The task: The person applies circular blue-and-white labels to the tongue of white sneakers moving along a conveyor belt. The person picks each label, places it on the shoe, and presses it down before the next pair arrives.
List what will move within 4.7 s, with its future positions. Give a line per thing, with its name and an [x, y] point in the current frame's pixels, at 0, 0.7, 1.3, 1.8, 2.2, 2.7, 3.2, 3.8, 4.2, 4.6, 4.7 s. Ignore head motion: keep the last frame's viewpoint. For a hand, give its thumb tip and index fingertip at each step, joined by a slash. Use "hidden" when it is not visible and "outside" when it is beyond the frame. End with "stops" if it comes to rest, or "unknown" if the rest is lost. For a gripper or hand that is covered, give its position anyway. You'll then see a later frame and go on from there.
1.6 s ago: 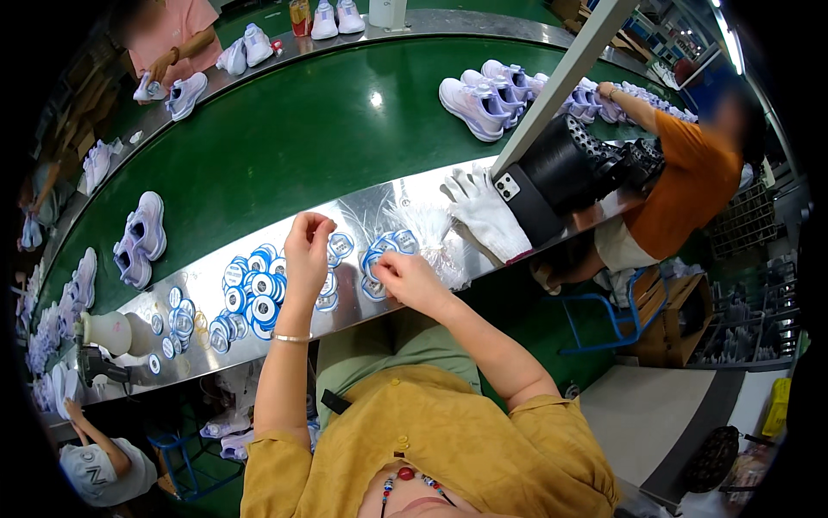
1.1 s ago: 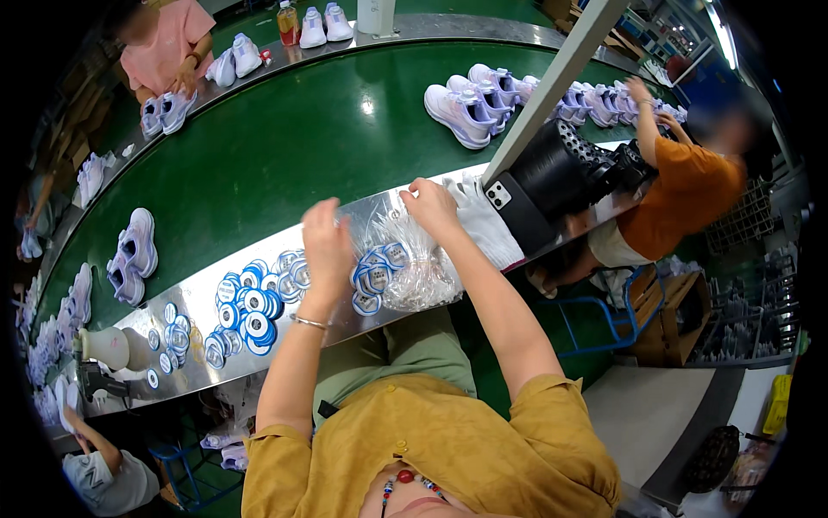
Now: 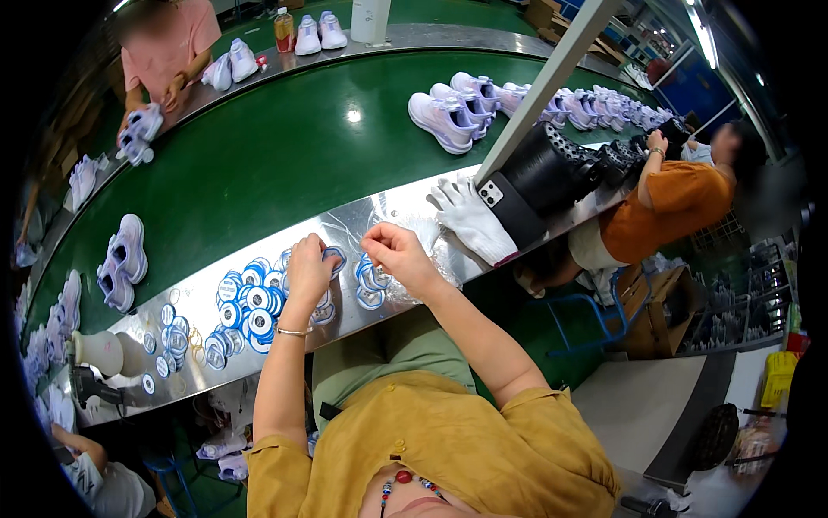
round silver-blue tag: [333, 259] [309, 272] [317, 277] [305, 264] [292, 267] [304, 272] [311, 275] [309, 284] [309, 294] [317, 315] [316, 326]
clear plastic loop fastener: [362, 243] [338, 265] [327, 267] [319, 258] [322, 262] [318, 260] [325, 265] [321, 276] [306, 282] [311, 300] [308, 307]
left hand: [337, 259]/[323, 250] [313, 271]/[303, 274] [318, 276]/[312, 275] [307, 263]/[304, 269] [286, 263]/[284, 262] [304, 270]/[298, 265] [313, 269]/[307, 267] [310, 280]/[308, 280] [303, 286]/[305, 284] [312, 308]/[313, 306] [309, 315]/[308, 313]
right hand: [364, 243]/[364, 245] [340, 270]/[344, 269] [329, 266]/[338, 279] [323, 259]/[330, 268] [326, 264]/[332, 262] [320, 266]/[323, 265] [330, 266]/[336, 266] [327, 276]/[333, 278] [322, 281]/[324, 281] [316, 301]/[316, 305] [312, 309]/[315, 315]

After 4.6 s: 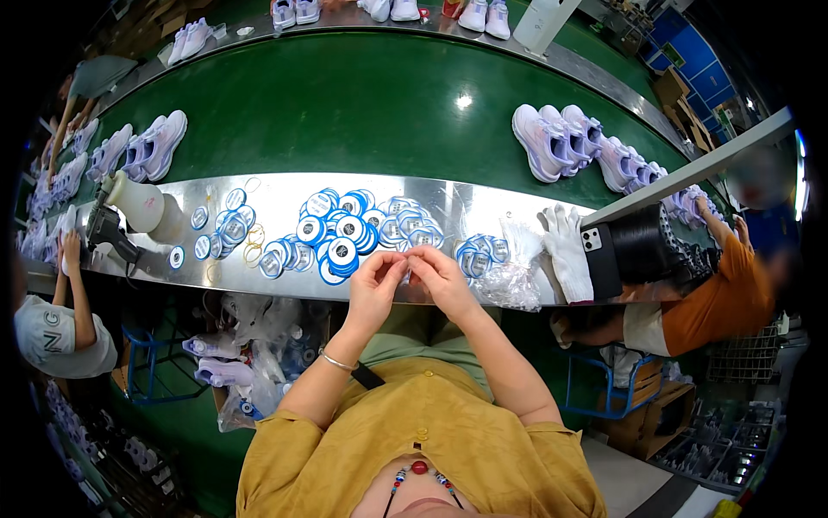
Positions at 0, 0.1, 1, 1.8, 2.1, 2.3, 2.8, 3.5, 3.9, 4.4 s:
white and lilac sneaker: [536, 142] [536, 142] [536, 142] [536, 142] [536, 142] [536, 142] [520, 132] [495, 138] [496, 134] [504, 123]
round silver-blue tag: [405, 273] [398, 282] [386, 269] [393, 236] [449, 224] [481, 218] [541, 207] [505, 168] hidden hidden
round blue-and-white tag: [342, 251] [342, 251] [335, 235] [385, 222] hidden hidden hidden hidden hidden hidden
clear plastic loop fastener: [406, 256] [399, 262] [385, 256] [403, 229] [436, 221] [463, 205] [545, 187] [501, 170] [471, 167] [482, 152]
left hand: [404, 264]/[404, 263] [397, 269]/[397, 267] [336, 235]/[333, 237] [381, 226]/[391, 231] [426, 222]/[427, 220] [458, 208]/[458, 207] [531, 168]/[536, 152] [469, 166]/[467, 165] [464, 163]/[464, 164] [479, 157]/[480, 158]
right hand: [412, 260]/[408, 263] [404, 265]/[401, 272] [384, 257]/[388, 262] [411, 235]/[412, 235] [439, 230]/[439, 230] [468, 213]/[461, 217] [546, 199]/[544, 201] [502, 178]/[502, 179] [481, 171]/[481, 171] [489, 150]/[487, 149]

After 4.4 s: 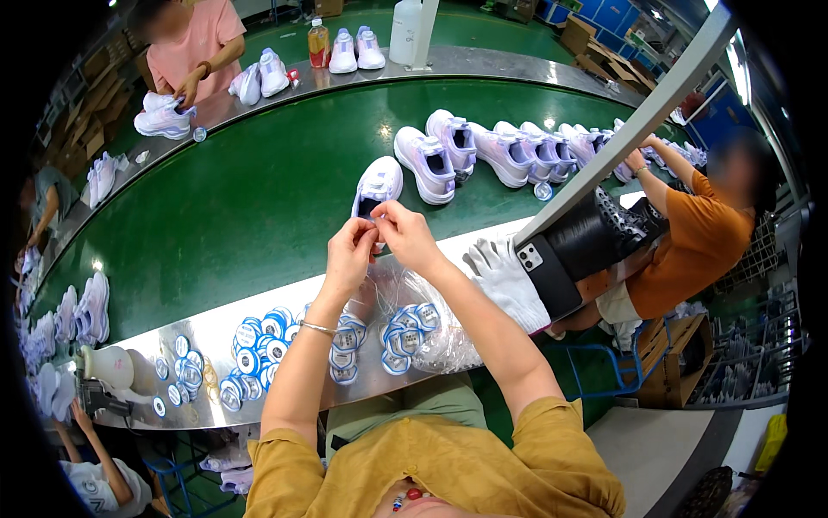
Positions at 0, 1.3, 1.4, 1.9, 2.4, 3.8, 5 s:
white and lilac sneaker: [376, 190] [284, 190] stops
clear plastic loop fastener: [374, 223] [341, 232] [339, 233] [334, 241] hidden hidden hidden
clear plastic loop fastener: hidden hidden hidden hidden hidden [438, 257] [425, 308]
left hand: [373, 229]/[375, 230] [336, 242]/[340, 228] [336, 243]/[340, 226] [334, 248]/[334, 220] [342, 246]/[336, 219] [457, 338]/[456, 314] [357, 337]/[345, 322]
right hand: [379, 220]/[378, 218] [345, 232]/[347, 229] [341, 235]/[343, 232] [338, 245]/[342, 241] [370, 214]/[374, 207] [436, 253]/[442, 253] [424, 306]/[422, 305]

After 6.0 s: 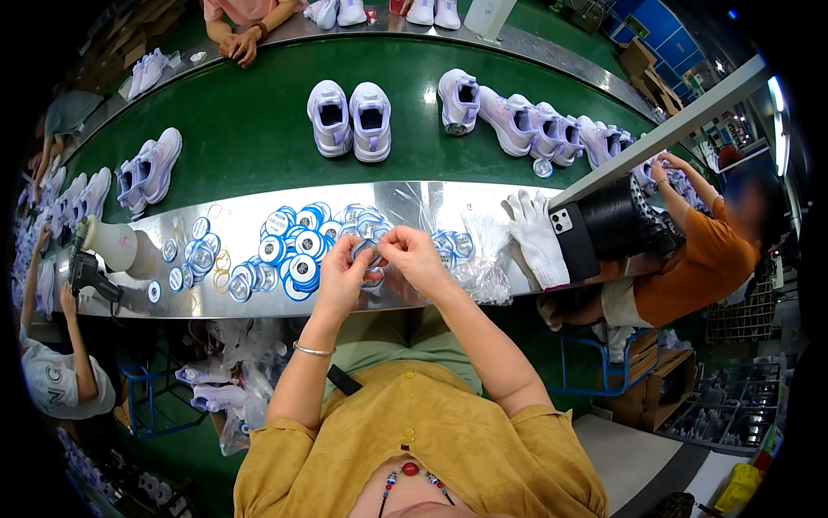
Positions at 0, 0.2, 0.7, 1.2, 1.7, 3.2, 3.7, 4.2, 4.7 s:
round silver-blue tag: [365, 251] [360, 251] [369, 269] [366, 283] [356, 292] [335, 287] [329, 290] [334, 288] [340, 264]
round blue-and-white tag: hidden hidden hidden [303, 268] [304, 267] [322, 288] hidden hidden hidden
clear plastic loop fastener: [378, 245] [372, 245] [374, 249] [359, 275] [348, 283] [326, 274] [314, 280] [319, 277] [335, 261]
left hand: [371, 250]/[373, 245] [368, 251]/[368, 246] [364, 251]/[370, 250] [358, 281]/[361, 281] [305, 269]/[292, 256] [319, 277]/[320, 274] [273, 257]/[266, 248] [265, 241]/[256, 236] [255, 244]/[254, 245]
right hand: [379, 245]/[380, 249] [378, 246]/[385, 248] [380, 248]/[386, 248] [367, 281]/[365, 281] [351, 284]/[354, 286] [333, 280]/[332, 273] [314, 283]/[322, 285] [319, 278]/[326, 282] [338, 261]/[339, 265]

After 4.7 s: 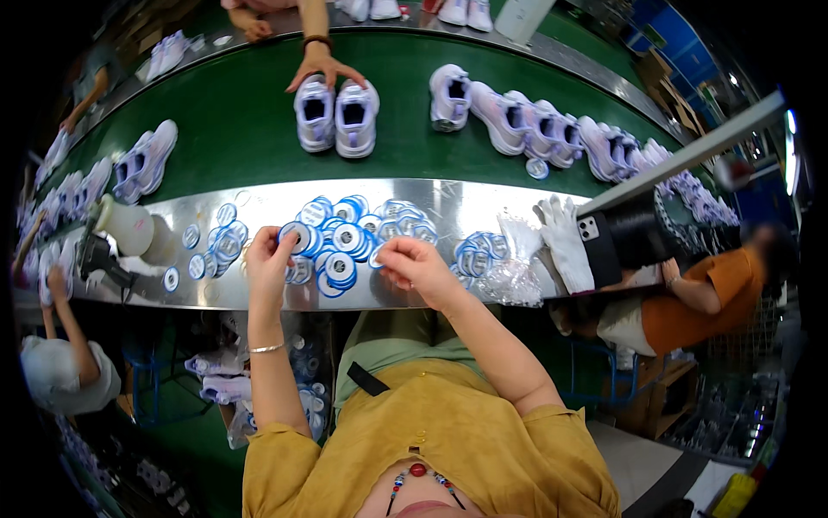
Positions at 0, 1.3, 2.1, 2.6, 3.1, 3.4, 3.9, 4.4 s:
round silver-blue tag: [378, 256] [474, 242] [518, 244] stops
round blue-and-white tag: [294, 238] [414, 261] [443, 261] [320, 228] hidden hidden hidden hidden
clear plastic loop fastener: [382, 255] [483, 220] hidden hidden hidden hidden hidden hidden
clear plastic loop fastener: hidden hidden hidden hidden [537, 222] [537, 222] [579, 225] [503, 284]
left hand: [292, 234]/[290, 235] [408, 257]/[405, 257] [437, 259]/[433, 255] [321, 229]/[310, 216] [450, 254]/[455, 236] [535, 285]/[540, 255] [537, 281]/[541, 257] [494, 279]/[500, 285]
right hand: [385, 255]/[385, 259] [492, 208]/[488, 213] [452, 263]/[453, 257] [535, 215]/[538, 219] [539, 217]/[535, 219] [543, 219]/[541, 222] [582, 225]/[577, 227] [519, 292]/[519, 287]

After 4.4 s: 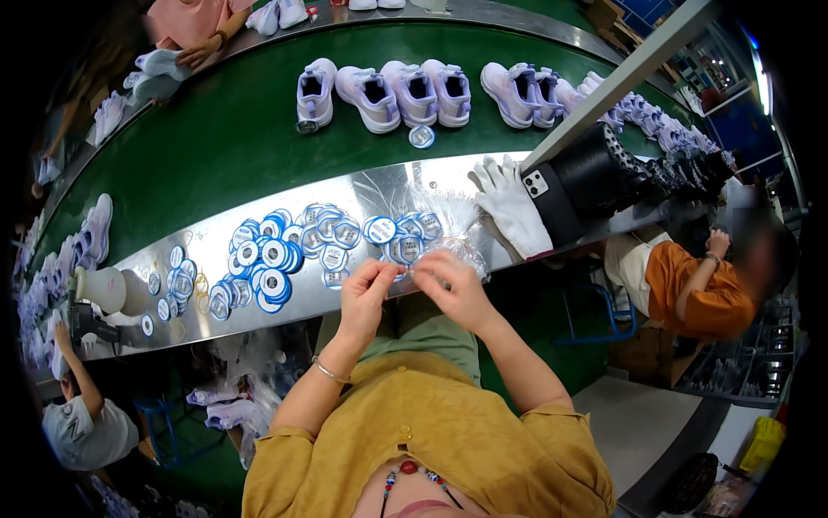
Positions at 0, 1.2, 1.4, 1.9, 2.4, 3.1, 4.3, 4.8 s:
round silver-blue tag: hidden [345, 229] [339, 235] [309, 246] [319, 256] [332, 265] [338, 304] [319, 286]
round blue-and-white tag: hidden hidden hidden hidden hidden [253, 254] [267, 249] [279, 270]
clear plastic loop fastener: [404, 271] [386, 255] [379, 246] [348, 237] [334, 244] [336, 255] [334, 292] [311, 273]
left hand: [393, 268]/[403, 272] [351, 238]/[340, 223] [342, 236]/[339, 234] [308, 248]/[308, 248] [322, 252]/[323, 247] [320, 260]/[328, 255] [273, 249]/[257, 243] [286, 269]/[278, 264]
right hand: [422, 275]/[423, 270] [390, 259]/[390, 261] [381, 249]/[383, 246] [354, 240]/[358, 234] [339, 245]/[344, 240] [341, 260]/[346, 258] [336, 294]/[341, 298] [317, 276]/[324, 281]

